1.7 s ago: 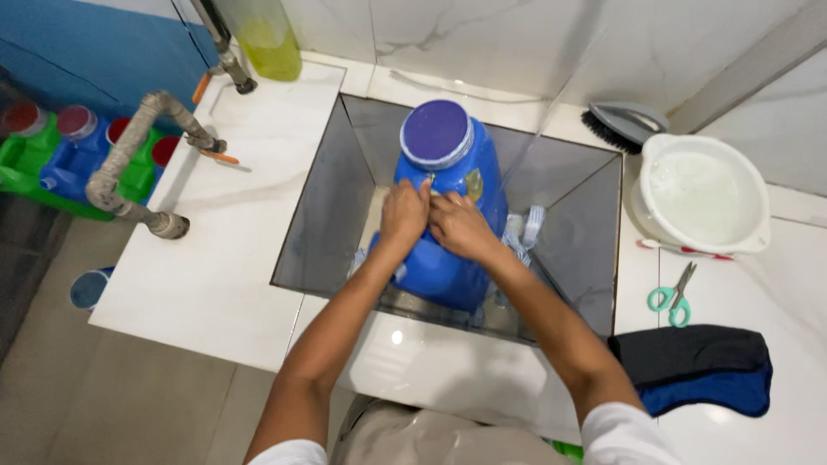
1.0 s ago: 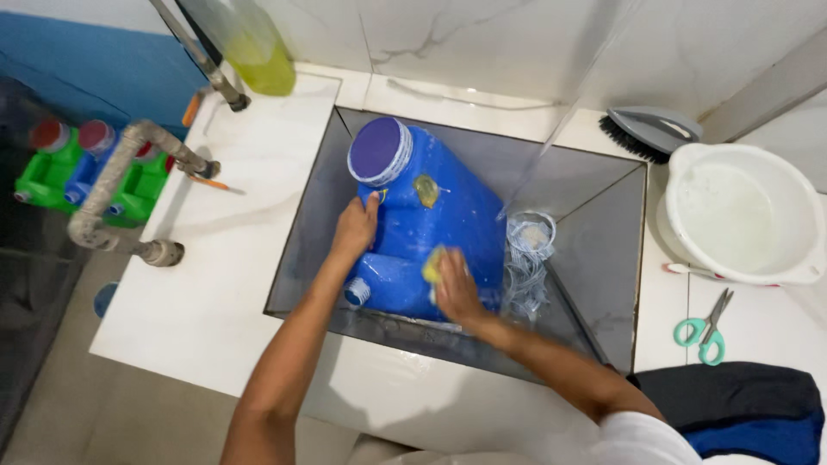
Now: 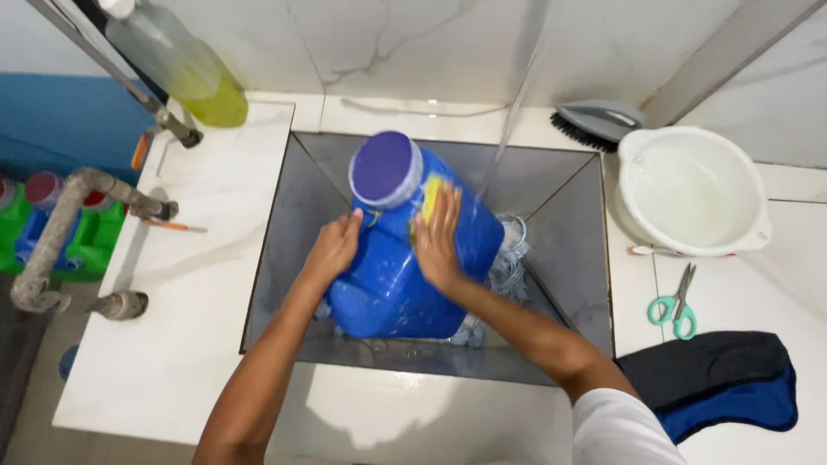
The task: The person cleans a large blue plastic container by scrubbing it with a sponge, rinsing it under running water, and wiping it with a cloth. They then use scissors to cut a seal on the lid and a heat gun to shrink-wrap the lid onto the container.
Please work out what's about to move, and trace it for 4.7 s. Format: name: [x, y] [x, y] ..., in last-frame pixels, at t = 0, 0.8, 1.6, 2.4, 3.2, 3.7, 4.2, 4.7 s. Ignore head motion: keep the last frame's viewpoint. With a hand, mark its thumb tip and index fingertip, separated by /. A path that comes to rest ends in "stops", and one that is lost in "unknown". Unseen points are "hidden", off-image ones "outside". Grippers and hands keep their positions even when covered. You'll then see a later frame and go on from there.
large blue plastic container: [411, 252] [414, 260] [411, 254] [414, 244] [445, 242] [465, 238] [453, 237] [427, 246]
round purple lid: [384, 167] [361, 297] [321, 284] [362, 272] [375, 268] [413, 252] [513, 227] [440, 154]
yellow sponge: [432, 200] [419, 157] [495, 228] [418, 199] [698, 198] stops
long white-blue plastic seal strip: [408, 189] [389, 309] [350, 300] [389, 288] [405, 289] [442, 272] [497, 260] [442, 188]
small white-blue plastic cap seal: hidden hidden [420, 160] [405, 137] [488, 158] [440, 148] [394, 138] [402, 151]
left hand: [355, 209]/[353, 231] [403, 218]/[390, 193] [394, 211]/[382, 191] [401, 179]/[383, 174] [461, 204]/[451, 190] [486, 178]/[482, 145] [468, 166]/[443, 159] [415, 211]/[387, 207]
right hand: [424, 217]/[424, 194] [420, 147]/[424, 143] [470, 225]/[474, 217] [418, 222]/[420, 196] [599, 126]/[594, 109] [489, 123]/[479, 131] [489, 114]/[482, 125] [492, 113]/[484, 125]

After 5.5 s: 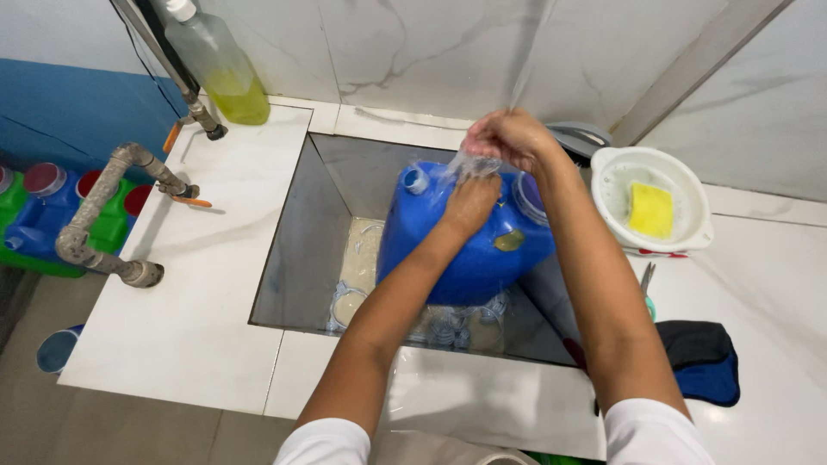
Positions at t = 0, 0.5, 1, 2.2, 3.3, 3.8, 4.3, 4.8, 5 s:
large blue plastic container: [465, 239] [464, 244] [461, 255] [466, 255] [494, 312] stops
round purple lid: [531, 195] [525, 190] [526, 195] [526, 204] [469, 144] [486, 180] [519, 164] [523, 172] [533, 185]
mint-handled scissors: [647, 289] [647, 289] [647, 289] [647, 289] [647, 289] [647, 289] [641, 294] [610, 295] [607, 291]
long white-blue plastic seal strip: [523, 209] [516, 212] [507, 211] [508, 220] [442, 155] [469, 186] [496, 193] [530, 138] [538, 156]
small white-blue plastic cap seal: [415, 180] [401, 213] hidden [400, 258] hidden [411, 298] stops
left hand: [498, 192]/[494, 183] [495, 208]/[483, 193] [479, 229]/[475, 218] [469, 220]/[467, 218] [494, 251]/[492, 239] [499, 145]/[491, 155] [521, 142]/[513, 133] [528, 163]/[524, 141] [543, 176]/[534, 160]
right hand: [484, 131]/[472, 137] [487, 108]/[480, 111] [496, 188]/[528, 163] [482, 197]/[513, 157] [484, 130]/[484, 117] [605, 253]/[615, 257] [607, 290]/[653, 302] [625, 298]/[627, 302] [613, 298]/[623, 298]

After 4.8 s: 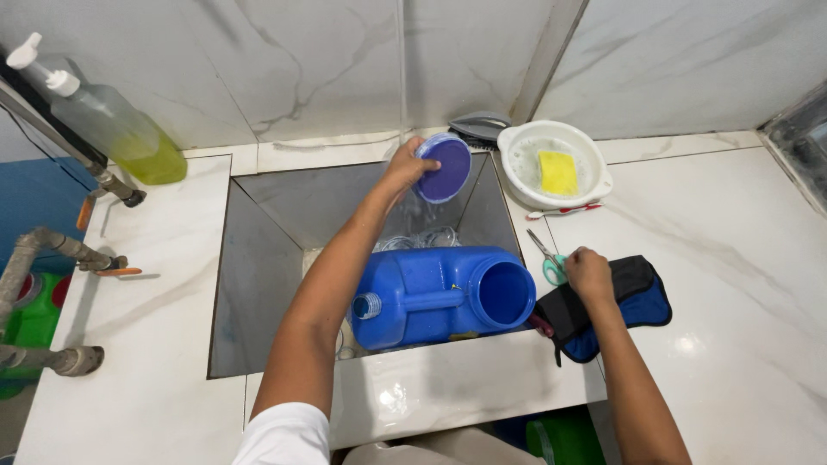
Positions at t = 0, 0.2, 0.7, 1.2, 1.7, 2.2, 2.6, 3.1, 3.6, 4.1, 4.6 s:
round purple lid: [442, 169] [454, 179] [451, 196] [452, 201] [440, 184] [429, 197] [405, 192] [337, 175] [341, 208] [427, 191] [389, 202]
mint-handled scissors: [549, 260] [545, 256] [535, 255] [487, 204] [470, 193] [456, 167] [431, 159] [436, 145] [468, 148] [574, 154] [511, 172]
long white-blue plastic seal strip: [439, 138] [450, 153] [448, 168] [447, 171] [434, 159] [423, 174] [402, 176] [395, 159] [407, 172] [499, 168] [473, 218]
left hand: [444, 161]/[436, 142] [459, 168]/[449, 157] [459, 181]/[454, 169] [453, 173]/[450, 165] [444, 170]/[433, 156] [431, 185]/[421, 166] [410, 188]/[400, 166] [323, 181]/[313, 170] [323, 198]/[316, 182] [417, 175]/[418, 163] [407, 189]/[411, 171]
right hand: [561, 258]/[564, 262] [551, 261]/[560, 259] [537, 263]/[546, 259] [500, 191]/[476, 221] [483, 179]/[458, 210] [459, 181]/[470, 162] [432, 165]/[440, 152] [415, 142]/[415, 139] [451, 141]/[455, 137] [562, 149]/[574, 148] [503, 170]/[509, 160]

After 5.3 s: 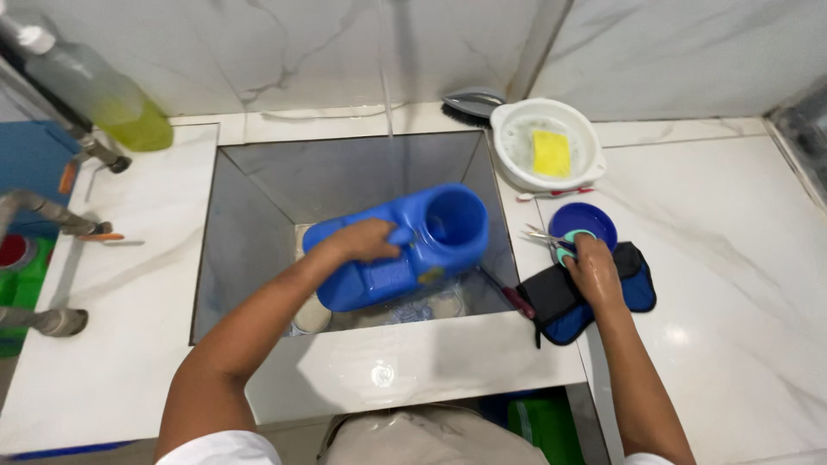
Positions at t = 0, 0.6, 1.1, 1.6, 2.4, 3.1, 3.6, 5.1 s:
large blue plastic container: [394, 249] [354, 217] [352, 220] [353, 219] [346, 222] [353, 225] stops
mint-handled scissors: [561, 243] [347, 111] [418, 195] [422, 203] [412, 212] [394, 207] [415, 194] [408, 193]
small white-blue plastic cap seal: [376, 224] [398, 176] [389, 185] [392, 192] [392, 193] [401, 216] [405, 215] hidden
left hand: [398, 255]/[396, 244] [355, 143]/[343, 149] [345, 148]/[340, 151] [345, 153]/[344, 157] [337, 161]/[335, 164] [357, 166]/[359, 171] [357, 167]/[356, 171] [367, 162]/[362, 175]
right hand: [563, 255]/[574, 242] [348, 119]/[358, 130] [429, 179]/[427, 220] [440, 186]/[428, 227] [426, 193]/[417, 228] [410, 213]/[412, 195] [412, 195]/[415, 187] [405, 199]/[408, 191]

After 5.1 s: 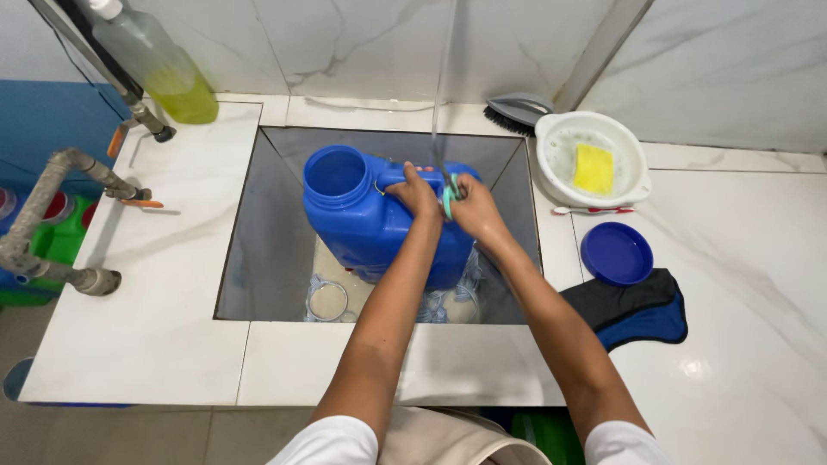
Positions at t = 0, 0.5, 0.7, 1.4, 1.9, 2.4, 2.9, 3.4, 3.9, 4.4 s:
large blue plastic container: [388, 220] [386, 220] [385, 219] [398, 228] [413, 222] [405, 225] [324, 205] [301, 173] [293, 185] [297, 167]
mint-handled scissors: [450, 191] [506, 185] [529, 213] hidden hidden hidden hidden [560, 253] stops
left hand: [404, 155]/[396, 168] [398, 165]/[393, 166] [396, 168]/[393, 168] [383, 210]/[379, 188] [418, 172]/[411, 165] [394, 202]/[386, 196] [301, 219]/[290, 209] [238, 148]/[206, 163] [179, 147]/[154, 164] [185, 138]/[159, 143]
right hand: [439, 197]/[443, 189] [507, 183]/[510, 182] [510, 208]/[515, 203] [469, 147]/[466, 152] [436, 107]/[425, 117] [452, 114]/[445, 127] [425, 128]/[422, 139] [401, 141]/[401, 154] [412, 149]/[409, 163] [563, 272]/[574, 275]

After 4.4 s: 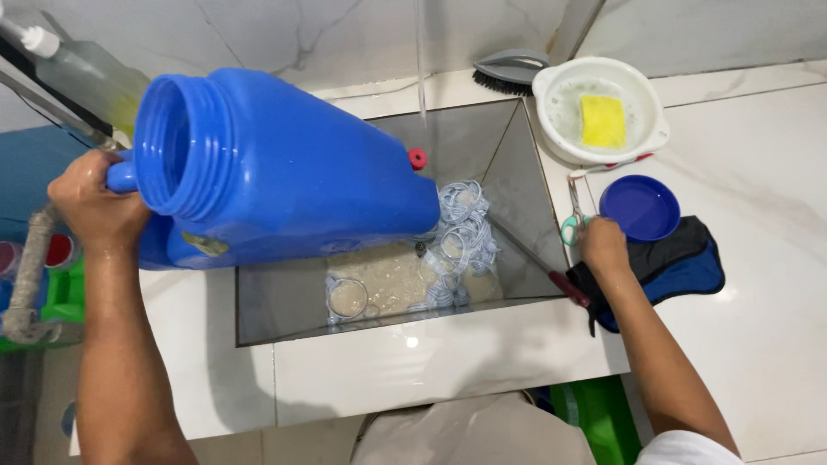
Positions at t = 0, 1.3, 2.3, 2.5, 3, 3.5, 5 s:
large blue plastic container: [278, 174] [237, 204] [234, 204] [248, 203] [241, 203] [265, 203] [425, 200]
mint-handled scissors: [575, 220] [434, 185] [427, 162] [420, 162] [417, 160] [430, 126] hidden
left hand: [151, 168]/[124, 179] [61, 175]/[59, 197] [81, 190]/[80, 208] [83, 187]/[84, 204] [78, 190]/[81, 206] [84, 184]/[87, 198] [434, 148]/[424, 129]
right hand: [578, 230]/[590, 232] [463, 195]/[460, 176] [422, 170]/[425, 161] [410, 168]/[413, 160] [407, 169]/[409, 160] [428, 135]/[433, 125] [434, 75]/[419, 72]

